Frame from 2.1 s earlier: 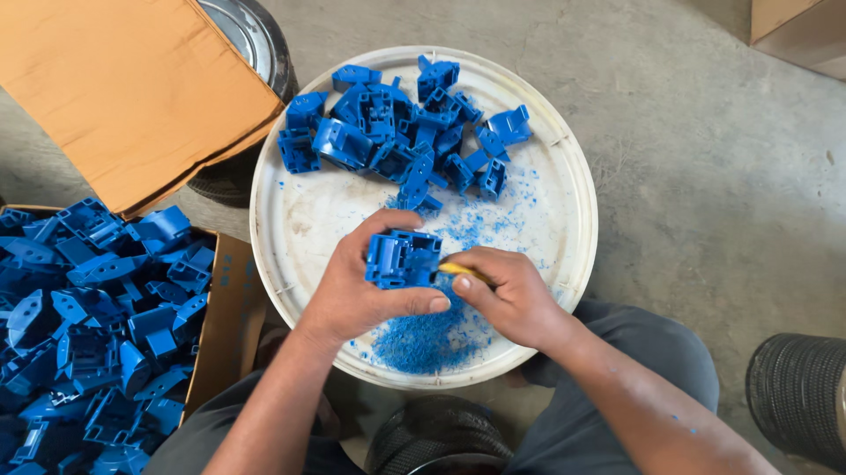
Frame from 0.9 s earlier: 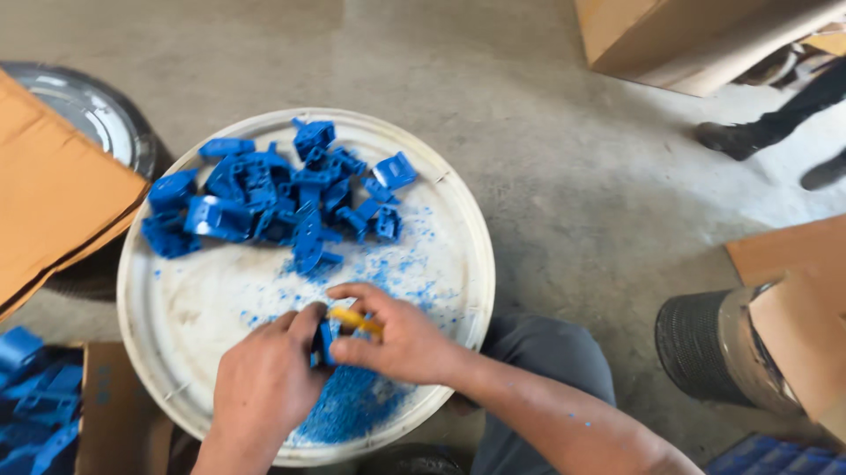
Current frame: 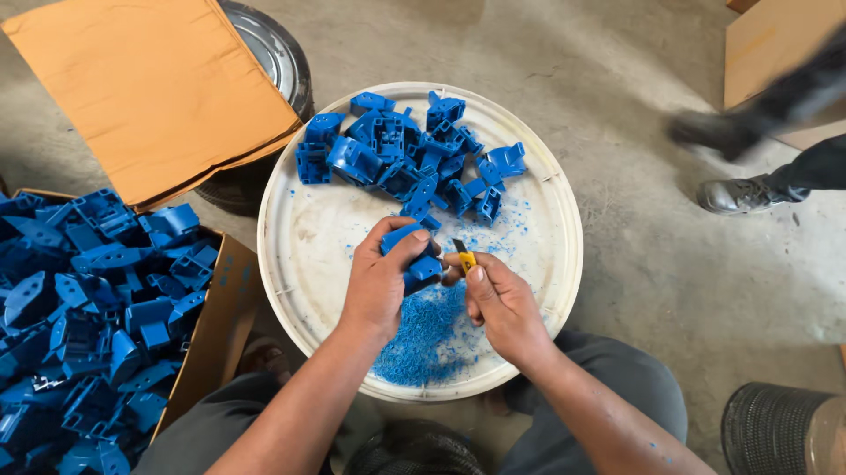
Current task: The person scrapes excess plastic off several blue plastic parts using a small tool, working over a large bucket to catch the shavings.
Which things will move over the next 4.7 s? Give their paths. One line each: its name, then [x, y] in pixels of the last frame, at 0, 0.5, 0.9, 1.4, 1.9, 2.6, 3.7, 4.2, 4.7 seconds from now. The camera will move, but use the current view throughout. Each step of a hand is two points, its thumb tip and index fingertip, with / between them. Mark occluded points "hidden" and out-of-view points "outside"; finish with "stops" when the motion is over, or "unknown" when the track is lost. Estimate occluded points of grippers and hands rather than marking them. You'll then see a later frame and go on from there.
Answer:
blue plastic part: [411, 257] [407, 259] [408, 266] [395, 259] [418, 286] [426, 289] hidden [131, 300] [131, 300]
small yellow utility knife: [467, 261] [453, 272] [445, 281] [444, 288] [465, 284] [465, 290] [461, 320] [500, 314] [508, 317]
left hand: [420, 236]/[421, 232] [424, 249]/[409, 231] [424, 252]/[410, 234] [409, 244]/[391, 227] [420, 253]/[409, 251] [438, 266]/[431, 261] [173, 208]/[141, 195] [423, 223]/[390, 207] [414, 188]/[386, 183]
right hand: [472, 271]/[450, 259] [465, 272]/[449, 279] [449, 279]/[443, 290] [444, 298]/[439, 289] [436, 299]/[446, 276] [439, 306]/[463, 291] [438, 336]/[424, 320] [474, 328]/[449, 319] [480, 334]/[457, 320]

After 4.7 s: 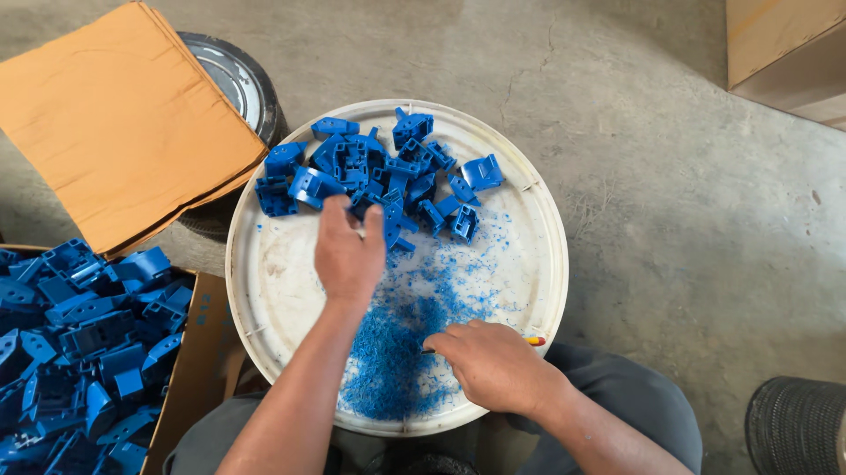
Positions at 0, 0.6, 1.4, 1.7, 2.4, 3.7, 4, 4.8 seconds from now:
blue plastic part: [360, 205] [354, 207] [366, 351] [367, 348] [321, 301] [377, 373] stops
small yellow utility knife: [484, 344] [479, 348] [426, 324] [415, 316] [414, 291] [409, 353] stops
left hand: [382, 211]/[353, 206] [360, 194]/[353, 187] [370, 339]/[362, 323] [370, 339]/[364, 330] [328, 291]/[324, 279] [384, 311]/[381, 298] [388, 313]/[386, 302] [391, 314]/[389, 303]
right hand: [454, 364]/[430, 350] [445, 360]/[424, 349] [395, 333]/[390, 309] [390, 325]/[400, 311] [393, 296]/[404, 288] [371, 416]/[400, 352] [371, 422]/[404, 357] [371, 422]/[407, 358]

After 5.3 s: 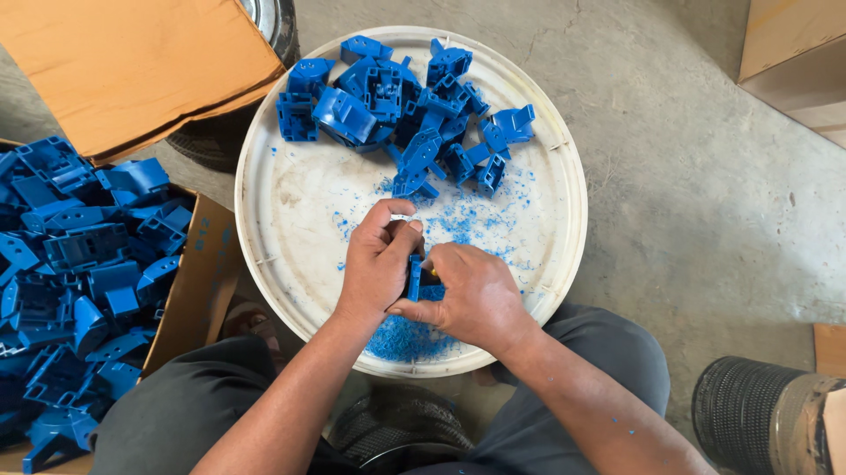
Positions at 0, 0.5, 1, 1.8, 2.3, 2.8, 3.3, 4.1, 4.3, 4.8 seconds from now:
blue plastic part: [416, 277] [415, 274] [417, 276] [413, 273] [414, 271] [412, 265] [422, 260] stops
small yellow utility knife: [434, 272] [431, 284] [432, 276] [433, 283] [433, 284] [434, 286] [460, 252] [448, 257] [450, 254] [445, 265]
left hand: [419, 225]/[417, 215] [415, 224]/[413, 213] [419, 227]/[417, 215] [414, 223]/[412, 213] [414, 221]/[411, 212] [410, 219]/[407, 208] [407, 216]/[414, 245] [409, 209]/[413, 247] stops
right hand: [391, 314]/[436, 277] [392, 310]/[435, 286] [390, 312]/[435, 276] [391, 310]/[437, 289] [391, 308]/[437, 289] [394, 303]/[440, 291] [424, 283]/[452, 255] [407, 301]/[454, 267] [412, 303]/[452, 259] [411, 294]/[451, 273]

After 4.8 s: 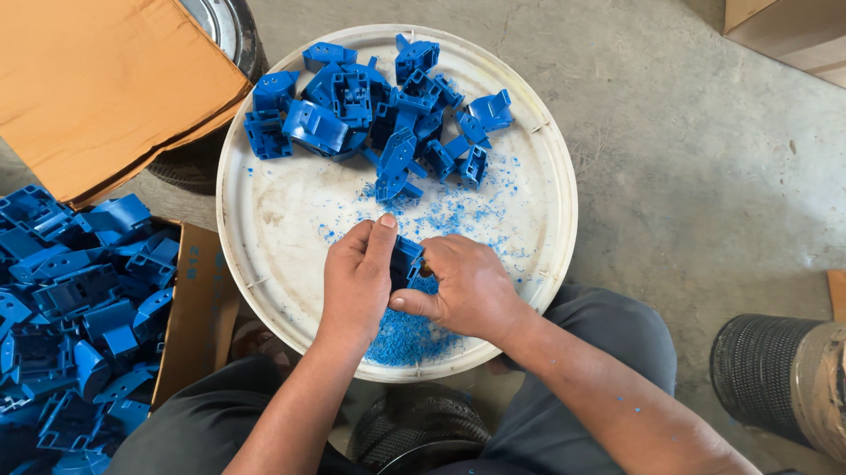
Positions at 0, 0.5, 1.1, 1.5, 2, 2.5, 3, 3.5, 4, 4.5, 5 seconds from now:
blue plastic part: [404, 261] [394, 251] [400, 239] [400, 237] [415, 255] [497, 248] [424, 201] [407, 202] [384, 182] [385, 213] [381, 218]
small yellow utility knife: [426, 269] [435, 261] [434, 258] [432, 263] [446, 258] [529, 245] [454, 191] [441, 192] [421, 179] [407, 213] [391, 227]
left hand: [386, 217]/[393, 257] [372, 216]/[391, 233] [402, 243]/[397, 246] [405, 244]/[400, 249] [414, 236]/[411, 245] [389, 265]/[352, 184] [341, 237]/[311, 173] [389, 220]/[358, 173] [355, 143]/[374, 152] [370, 162]/[381, 188] [365, 163]/[381, 196]
right hand: [392, 303]/[435, 276] [402, 281]/[435, 278] [398, 277]/[436, 270] [403, 272]/[439, 271] [427, 274]/[435, 238] [509, 247]/[509, 240] [434, 207]/[440, 200] [413, 200]/[422, 189] [378, 197]/[396, 168] [413, 214]/[410, 210] [399, 227]/[396, 224]

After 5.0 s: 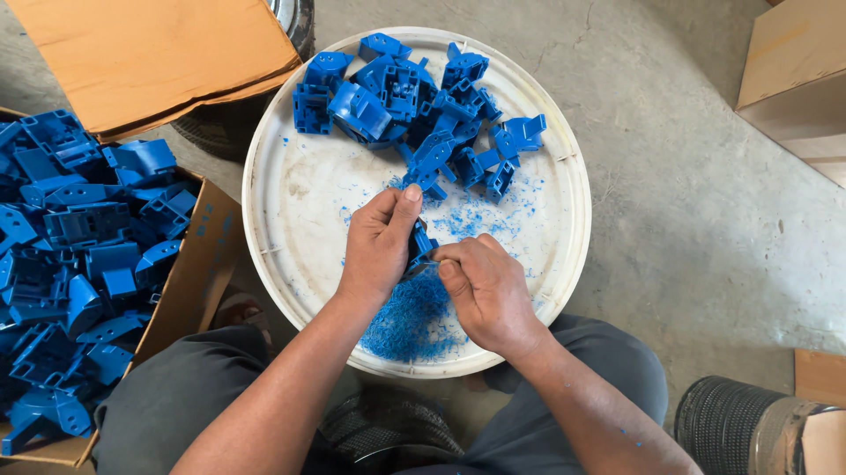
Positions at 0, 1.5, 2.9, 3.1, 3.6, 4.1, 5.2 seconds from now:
small yellow utility knife: [431, 261] [433, 255] [456, 255] [456, 254] [454, 255] [446, 256] [444, 263]
left hand: [414, 190]/[420, 223] [417, 193]/[411, 231] [432, 212]/[422, 232] [432, 213]/[420, 234] [435, 213]/[423, 234] [432, 209]/[422, 231] [425, 203]/[416, 226]
right hand: [439, 264]/[435, 259] [443, 253]/[442, 246] [411, 295]/[450, 255] [411, 294]/[449, 256] [413, 292]/[450, 256] [404, 298]/[446, 263] [403, 288]/[446, 267]

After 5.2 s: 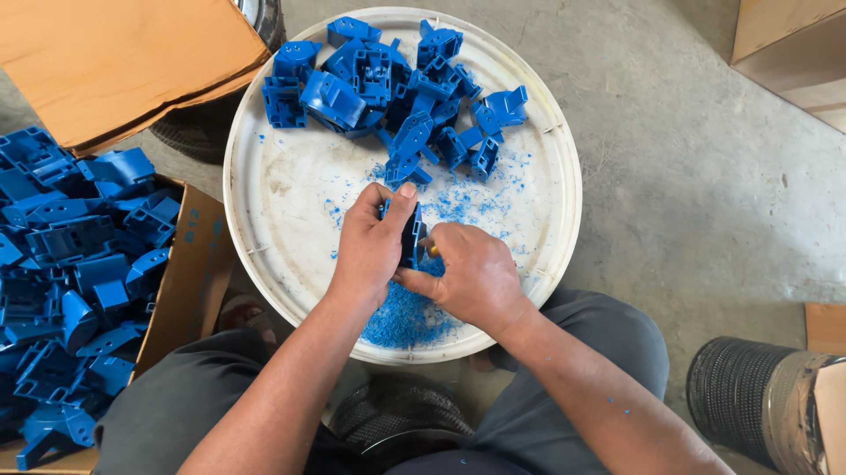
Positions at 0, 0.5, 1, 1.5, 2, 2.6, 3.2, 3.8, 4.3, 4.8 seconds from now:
blue plastic part: [410, 237] [412, 234] [411, 234] [408, 227] [407, 226] [408, 226] [408, 226] [406, 221] [408, 217] [416, 237]
small yellow utility knife: [434, 249] [430, 259] [429, 259] [436, 245] [434, 238] [430, 242] [434, 254] [446, 242] [441, 247] [440, 229]
left hand: [408, 189]/[402, 214] [406, 187]/[399, 213] [405, 186]/[400, 213] [383, 177]/[390, 204] [376, 176]/[388, 200] [380, 176]/[388, 205] [384, 176]/[389, 207] [368, 180]/[380, 200] [368, 181]/[387, 199] [404, 185]/[407, 205]
right hand: [394, 279]/[436, 254] [393, 277]/[434, 262] [393, 279]/[435, 265] [396, 267]/[434, 250] [399, 266]/[431, 238] [398, 265]/[432, 243] [402, 266]/[432, 267] [407, 256]/[446, 259] [411, 245]/[440, 262] [447, 213]/[453, 220]

